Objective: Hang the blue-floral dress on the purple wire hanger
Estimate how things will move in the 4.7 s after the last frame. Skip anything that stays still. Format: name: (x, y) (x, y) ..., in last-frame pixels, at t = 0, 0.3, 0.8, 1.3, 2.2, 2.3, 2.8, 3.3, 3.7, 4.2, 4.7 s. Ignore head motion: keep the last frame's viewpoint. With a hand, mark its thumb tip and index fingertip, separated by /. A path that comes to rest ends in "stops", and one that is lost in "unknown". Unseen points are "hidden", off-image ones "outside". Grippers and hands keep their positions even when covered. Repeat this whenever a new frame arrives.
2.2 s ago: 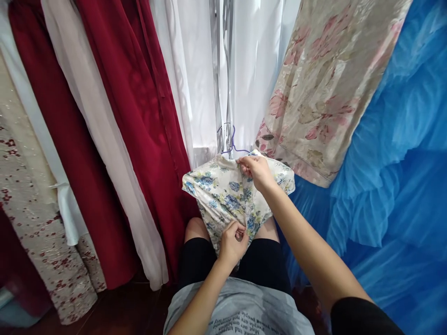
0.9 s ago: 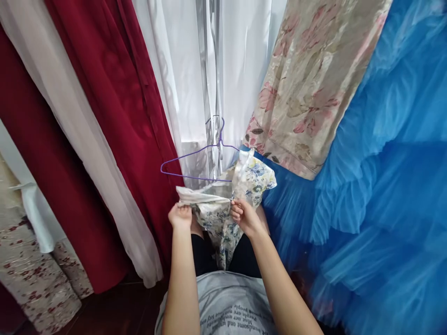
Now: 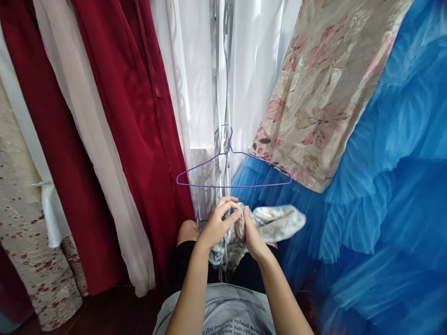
blue-floral dress: (250, 231) (236, 267) (252, 272) (225, 236) (219, 216) (218, 217) (218, 215) (216, 215) (226, 216) (232, 206) (227, 208)
purple wire hanger: (232, 166) (232, 166) (232, 166) (232, 166) (232, 166) (232, 166) (232, 166) (232, 166) (233, 158) (219, 162) (219, 162)
left hand: (239, 211)/(242, 211) (226, 222)/(243, 238) (228, 233)/(229, 248) (186, 219)/(182, 217) (173, 179)/(175, 186) (170, 180)/(172, 188) (169, 179)/(173, 185) (182, 164)/(189, 167) (195, 163)/(194, 159) (203, 160)/(204, 165) (187, 170)/(185, 178)
right hand: (242, 206)/(227, 210) (242, 254)/(233, 255) (286, 280)/(258, 265) (249, 202)/(249, 206) (241, 185)/(246, 191) (240, 185)/(246, 191) (240, 185)/(245, 191) (234, 192)/(239, 198) (267, 181)/(274, 166) unknown

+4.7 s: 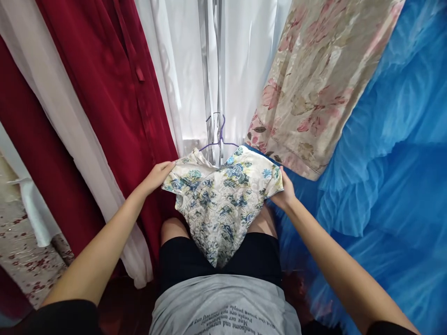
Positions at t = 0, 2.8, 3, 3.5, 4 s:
blue-floral dress: (222, 200) (209, 202) (210, 204) (212, 199) (210, 205)
left hand: (179, 162)/(178, 171) (194, 214)/(199, 207) (209, 219)/(203, 212) (210, 219)/(206, 211) (197, 217)/(185, 212)
right hand: (266, 167)/(254, 172) (225, 213)/(226, 218) (220, 203)/(225, 213) (221, 210)/(223, 219) (227, 214)/(225, 220)

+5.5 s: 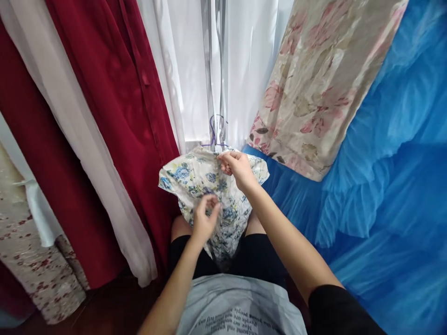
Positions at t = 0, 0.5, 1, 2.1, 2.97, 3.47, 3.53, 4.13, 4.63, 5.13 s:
blue-floral dress: (217, 195) (214, 205) (227, 206) (243, 205) (215, 197) (220, 200) (221, 196) (153, 251) (219, 194) (221, 196)
purple wire hanger: (215, 146) (215, 146) (215, 146) (215, 146) (215, 146) (215, 146) (211, 138) (165, 182) (241, 144) (228, 146)
left hand: (218, 206)/(217, 201) (199, 144)/(201, 150) unknown
right hand: (221, 159)/(219, 163) (216, 173)/(219, 178) (232, 202)/(230, 209) (266, 156)/(267, 157) (237, 157)/(236, 161) (260, 155)/(262, 157) (258, 147)/(259, 150) (219, 198)/(217, 166) (260, 169)/(266, 158) (259, 167)/(263, 151)

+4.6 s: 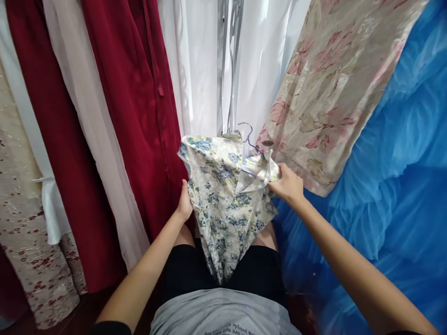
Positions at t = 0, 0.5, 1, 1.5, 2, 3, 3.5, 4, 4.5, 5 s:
blue-floral dress: (223, 200) (225, 203) (226, 211) (226, 208) (228, 208) (232, 205) (227, 207) (243, 213) (259, 237) (256, 272)
purple wire hanger: (248, 154) (235, 155) (233, 165) stops
left hand: (189, 179)/(203, 181) (214, 212)/(210, 204) (220, 232)/(215, 224) (219, 236)/(215, 226) (214, 233)/(202, 225) (227, 189)/(226, 176) (191, 146)/(193, 153) (205, 207)/(205, 209) (249, 211)/(251, 211) (253, 245)/(270, 241)
right hand: (266, 178)/(272, 168) (265, 176)/(269, 161) (259, 202)/(262, 184) (228, 222)/(231, 232) (240, 227)/(240, 235) (239, 170)/(239, 174) (230, 196)/(236, 202) (265, 216)/(265, 221) (252, 214)/(234, 214) (272, 276)/(251, 263)

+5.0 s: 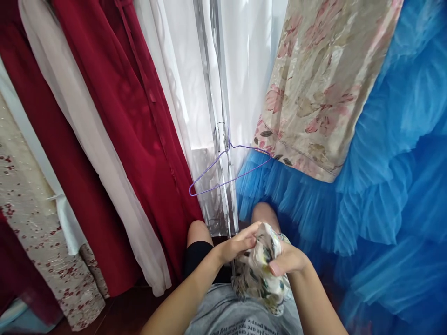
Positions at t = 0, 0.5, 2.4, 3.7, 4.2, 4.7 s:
blue-floral dress: (260, 268) (264, 250) (235, 200) hidden hidden (216, 204)
purple wire hanger: (231, 162) (231, 162) (231, 162) hidden hidden (215, 160)
right hand: (274, 272)/(255, 259) (286, 243)/(303, 244) (273, 159)/(262, 165) (280, 246)/(258, 243) (247, 229)/(241, 234) (226, 218)/(231, 228)

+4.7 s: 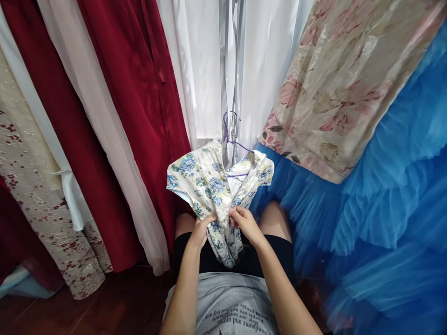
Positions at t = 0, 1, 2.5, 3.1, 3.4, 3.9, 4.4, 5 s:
blue-floral dress: (220, 194) (224, 193) (235, 203) (241, 246) (260, 235) (238, 205) (230, 196) (230, 197)
right hand: (229, 208)/(233, 219) (233, 161)/(234, 165) (248, 205)/(249, 214) (247, 218)/(245, 225) (285, 199)/(284, 199) (257, 157)/(258, 156) (257, 158)/(257, 156) (269, 155)/(265, 165)

